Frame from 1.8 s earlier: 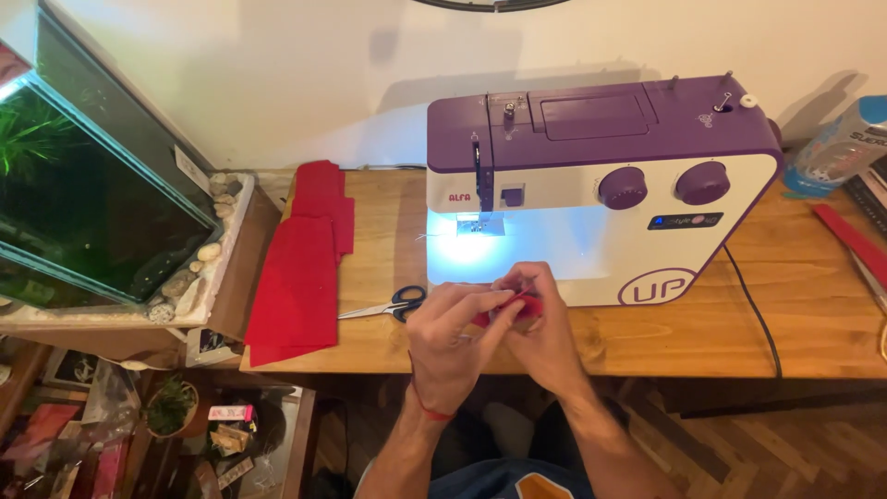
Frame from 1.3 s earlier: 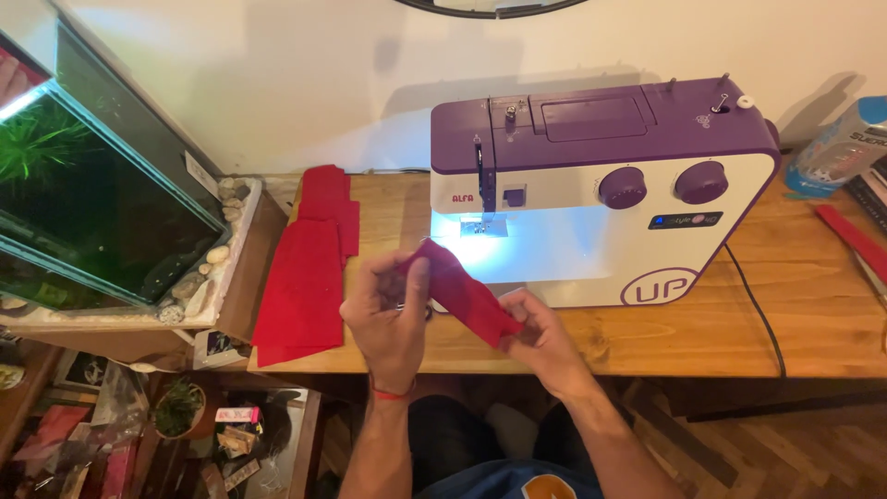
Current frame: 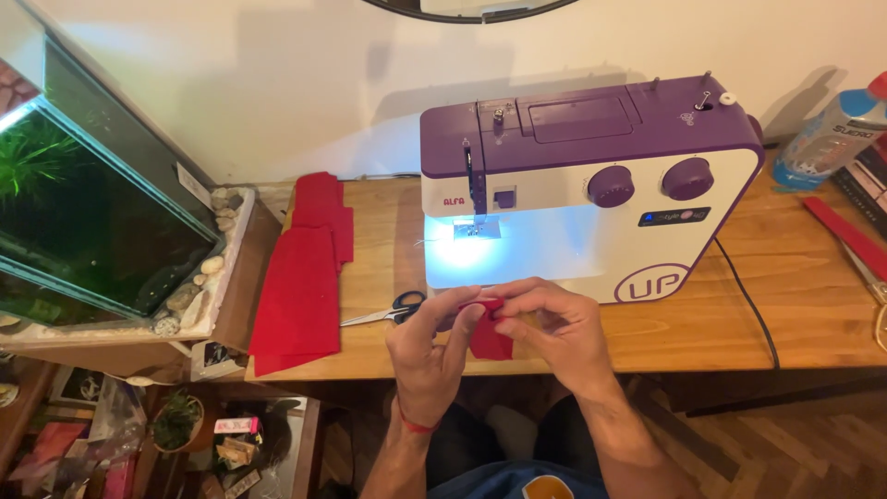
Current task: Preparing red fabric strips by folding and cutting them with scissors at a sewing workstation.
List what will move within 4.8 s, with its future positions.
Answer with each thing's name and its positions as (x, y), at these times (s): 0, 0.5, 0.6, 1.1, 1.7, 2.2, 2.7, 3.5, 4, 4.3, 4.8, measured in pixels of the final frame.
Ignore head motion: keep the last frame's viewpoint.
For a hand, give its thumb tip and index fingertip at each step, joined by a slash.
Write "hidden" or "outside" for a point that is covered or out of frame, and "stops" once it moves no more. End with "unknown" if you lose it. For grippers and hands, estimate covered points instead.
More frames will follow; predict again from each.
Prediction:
narrow folded red fabric strip: (489, 330) (500, 350) (510, 350) (510, 353) (499, 357) (481, 359) (460, 313) (462, 301) stops
left hand: (478, 311)/(475, 290) (487, 322)/(496, 314) (491, 327)/(514, 318) (499, 354)/(483, 328) (499, 346)/(476, 340) (467, 317)/(468, 306) (449, 259)/(445, 248) (449, 247)/(445, 234) (449, 246)/(449, 235) (454, 249)/(453, 241) (452, 254)/(453, 255)
right hand: (498, 323)/(495, 311) (507, 336)/(508, 323) (512, 333)/(513, 321) (511, 339)/(513, 326) (505, 335)/(517, 334) (477, 349)/(496, 294) (454, 332)/(480, 292) (464, 314)/(468, 315) (468, 315)/(482, 296) (470, 311)/(492, 305) (470, 311)/(479, 271)

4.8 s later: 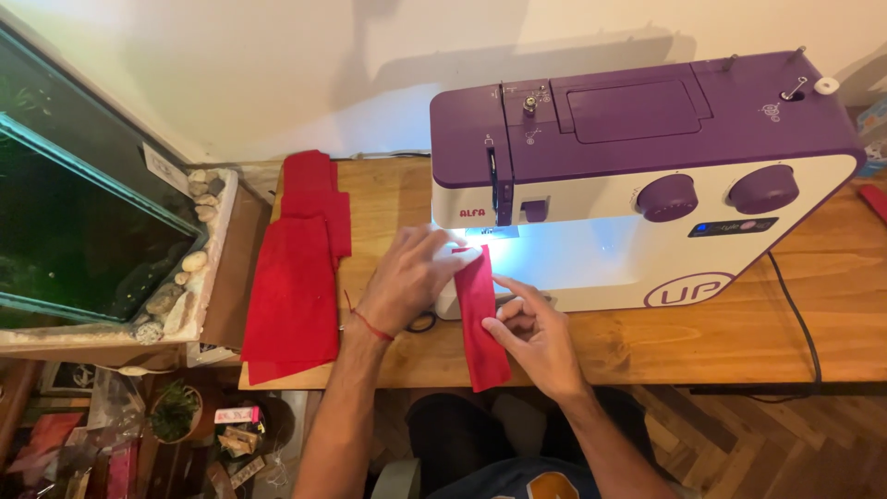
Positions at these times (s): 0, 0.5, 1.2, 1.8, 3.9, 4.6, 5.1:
narrow folded red fabric strip: (480, 317) (480, 316) (479, 309) (482, 299) (477, 281) stops
left hand: (469, 265)/(469, 265) (457, 309)/(470, 301) (481, 295)/(476, 277) (484, 289)/(493, 259) (475, 270)/(485, 240) stops
right hand: (487, 324)/(497, 279) (487, 325)/(489, 271) (487, 325)/(485, 284) (493, 283)/(500, 270) (877, 156)/(868, 109) (830, 101)/(799, 123) (822, 74)/(802, 103)

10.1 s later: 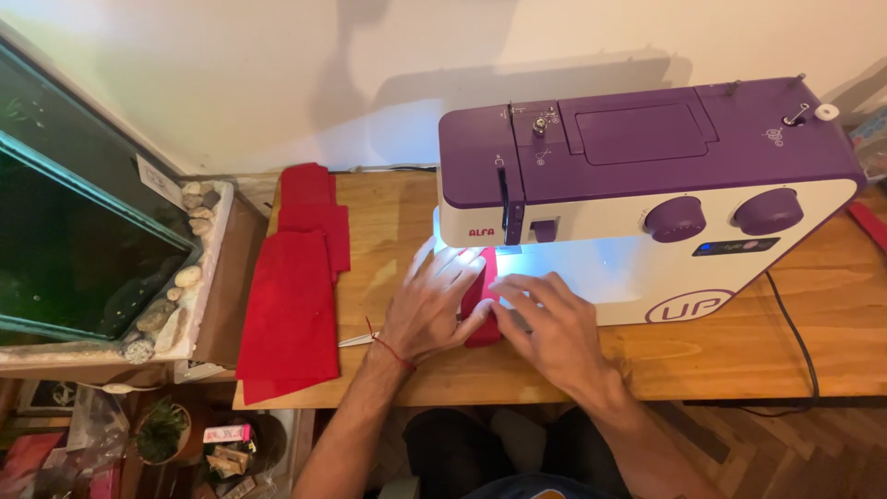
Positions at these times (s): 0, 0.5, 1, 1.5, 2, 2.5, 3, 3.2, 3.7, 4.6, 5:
left hand: (487, 301)/(485, 263) (481, 303)/(479, 262) (481, 300)/(479, 256) (483, 301)/(481, 259) (502, 371)/(497, 359) (481, 358)/(479, 353) (501, 373)/(505, 367) (502, 369)/(506, 369) (506, 374)/(505, 375) (483, 303)/(478, 255) (484, 301)/(479, 255)
right hand: (496, 300)/(493, 289) (485, 305)/(492, 298) (484, 302)/(494, 296) (500, 344)/(502, 337) (499, 359)/(503, 358) (500, 359)/(508, 341) (501, 367)/(496, 349) (507, 366)/(501, 350) (506, 362)/(501, 353) (500, 361)/(516, 351) (500, 361)/(516, 354)

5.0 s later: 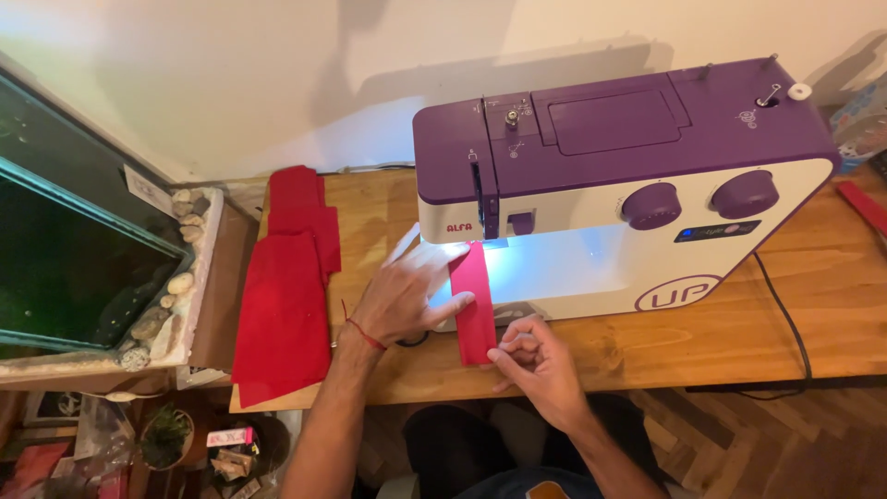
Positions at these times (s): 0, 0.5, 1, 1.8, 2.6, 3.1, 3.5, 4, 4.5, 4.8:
narrow folded red fabric strip: (473, 302) (471, 297) (470, 289) (470, 277) (469, 270) (470, 266) (468, 261) (468, 258) (469, 253) (470, 251)
left hand: (471, 296)/(465, 249) (468, 294)/(462, 255) (468, 293)/(460, 241) (465, 283)/(458, 224) (461, 265)/(460, 208) (459, 256)/(460, 202) (474, 285)/(472, 222) (469, 278)/(468, 212) (467, 271)/(468, 203) (460, 264)/(467, 198)
right hand: (490, 354)/(506, 347) (490, 349)/(501, 343) (486, 341)/(487, 330) (487, 324)/(480, 313) (487, 312)/(487, 313) (482, 304)/(492, 305) (476, 308)/(494, 305) (476, 309)/(484, 287) (471, 301)/(491, 283) (469, 298)/(487, 270)

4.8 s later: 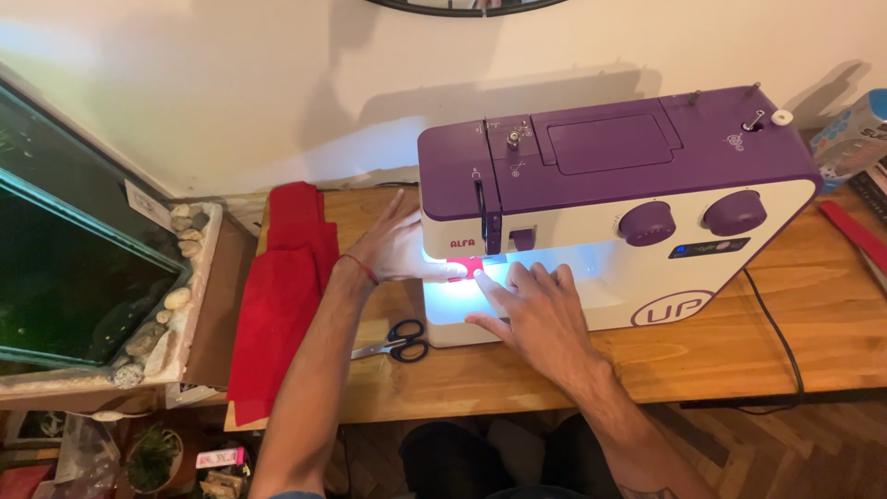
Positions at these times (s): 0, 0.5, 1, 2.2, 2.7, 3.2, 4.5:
narrow folded red fabric strip: (467, 266) (470, 262) (470, 263) hidden hidden hidden (446, 275)
left hand: (457, 279)/(464, 215) (472, 270)/(477, 223) (467, 265)/(477, 231) (462, 259)/(470, 221) (464, 263)/(470, 220) (444, 258)/(457, 225) (454, 270)/(449, 224)
right hand: (466, 312)/(484, 285) (469, 305)/(478, 271) (471, 306)/(477, 274) (515, 272)/(520, 235) (513, 272)/(513, 243) (519, 286)/(532, 278) (846, 277)/(781, 273)

